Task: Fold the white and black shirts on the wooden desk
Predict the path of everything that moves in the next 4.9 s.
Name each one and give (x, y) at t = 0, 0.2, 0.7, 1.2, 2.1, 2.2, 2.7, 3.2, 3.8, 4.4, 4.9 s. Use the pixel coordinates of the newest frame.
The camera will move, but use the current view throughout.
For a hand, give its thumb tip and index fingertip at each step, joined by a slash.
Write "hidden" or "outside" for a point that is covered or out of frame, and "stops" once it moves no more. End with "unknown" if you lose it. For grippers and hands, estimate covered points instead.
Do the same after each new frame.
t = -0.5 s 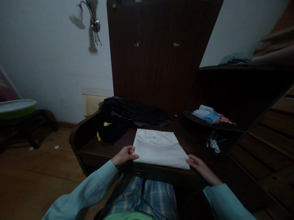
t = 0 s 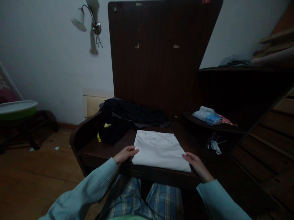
left hand: (140, 151)/(137, 153) (139, 150)/(135, 152) (141, 143)/(139, 145) (140, 139)/(133, 142) (142, 132)/(142, 128) (142, 130)/(142, 125) (138, 131)/(137, 131) (141, 134)/(139, 131) (142, 134)/(140, 137) (143, 136)/(140, 137) (142, 131)/(140, 132)
right hand: (182, 155)/(182, 158) (183, 155)/(184, 159) (178, 149)/(180, 152) (180, 144)/(186, 148) (175, 137)/(173, 135) (177, 135)/(174, 133) (175, 137)/(173, 137) (175, 139)/(172, 138) (175, 139)/(172, 138) (174, 139)/(172, 139) (175, 138)/(173, 137)

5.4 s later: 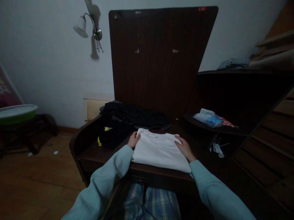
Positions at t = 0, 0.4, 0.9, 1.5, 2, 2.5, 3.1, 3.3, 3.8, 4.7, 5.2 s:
white shirt: (159, 151) (160, 152) (161, 152) (160, 151) (159, 151) (160, 151) (175, 152) (188, 155) (185, 149) (180, 135) (180, 136)
left hand: (140, 135)/(139, 133) (139, 145)/(141, 143) (136, 148)/(138, 142) (137, 154)/(137, 152) (154, 162)/(154, 151) (143, 168)/(145, 153) (159, 165)/(162, 157) (173, 167)/(174, 158) (148, 143)/(148, 141) (148, 142)/(150, 136) (139, 129)/(144, 127)
right hand: (176, 141)/(175, 137) (184, 158)/(182, 153) (190, 161)/(184, 157) (189, 166)/(185, 162) (177, 156)/(174, 146) (171, 167)/(168, 154) (195, 166)/(192, 162) (202, 167)/(202, 160) (182, 161)/(176, 153) (175, 143)/(171, 138) (176, 143)/(171, 139)

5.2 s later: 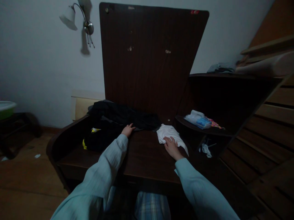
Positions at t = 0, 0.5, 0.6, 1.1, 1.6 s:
black shirt: (126, 116) (117, 129) (115, 130) (117, 129) (119, 129)
gray garment: (111, 121) (116, 156) (112, 159) (122, 156) (122, 156)
left hand: (131, 130)/(136, 128) (106, 128)/(108, 130) (104, 129)/(107, 130) (106, 131)/(109, 130) (106, 131)/(109, 131)
right hand: (167, 144)/(162, 140) (167, 145)/(163, 140) (166, 143)/(162, 139) (163, 144)/(158, 139) (159, 145)/(155, 141)

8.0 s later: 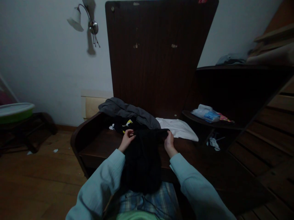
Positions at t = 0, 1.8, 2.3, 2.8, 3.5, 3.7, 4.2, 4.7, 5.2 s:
black shirt: (143, 158) (151, 158) (153, 153) (163, 149) (153, 153) (151, 146) (148, 151) stops
right hand: (168, 131)/(166, 132) (156, 137)/(153, 137) (176, 122)/(175, 121) (194, 112)/(191, 111) (196, 130)/(192, 128) (187, 117)/(186, 109) (174, 144)/(173, 141) (171, 150)/(178, 154) (179, 146)/(178, 145)

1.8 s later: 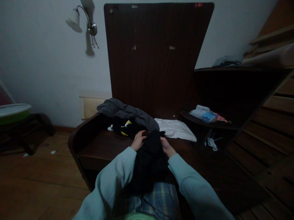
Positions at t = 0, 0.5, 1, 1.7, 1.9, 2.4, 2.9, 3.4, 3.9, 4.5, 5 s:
black shirt: (150, 159) (151, 153) (161, 150) (152, 153) (149, 146) (147, 152) (146, 154) (147, 154) (146, 156) (155, 159) (152, 161)
left hand: (146, 143)/(149, 140) (141, 131)/(141, 129) (137, 125)/(137, 122) (121, 122)/(122, 121) (120, 114)/(119, 106) (127, 141)/(126, 139) (126, 145)/(122, 146) (122, 140)/(119, 139) (116, 138)/(112, 137) (118, 147)/(117, 135) (113, 139)/(114, 128)
right hand: (154, 138)/(151, 138) (174, 123)/(173, 122) (192, 112)/(188, 112) (193, 131)/(190, 129) (185, 118)/(184, 110) (172, 145)/(171, 142) (170, 151)/(176, 155) (177, 146)/(176, 146) (180, 148)/(182, 147) (189, 143)/(191, 141) (148, 149)/(146, 142)

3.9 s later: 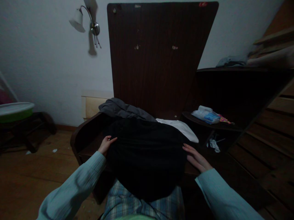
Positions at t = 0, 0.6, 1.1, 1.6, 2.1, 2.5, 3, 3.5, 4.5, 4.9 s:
black shirt: (147, 156) (156, 159) (154, 161) (155, 163) (153, 163) (149, 162) (143, 161) (145, 160) (146, 152) (147, 153)
left hand: (118, 137)/(113, 137) (120, 146)/(118, 134) (115, 138)/(116, 127) (129, 141)/(131, 140) (127, 143)/(125, 145) (129, 145)/(126, 143) (121, 137)/(121, 136) (125, 131)/(123, 130) (127, 117)/(124, 115) (137, 130)/(135, 128)
right hand: (182, 148)/(184, 147) (191, 144)/(193, 142) (150, 149)/(148, 142) (149, 148)/(147, 143) (149, 147)/(147, 142) (140, 133)/(141, 135) (132, 125)/(134, 121) (151, 122)/(149, 120) (159, 123)/(164, 116) (156, 130)/(158, 124)

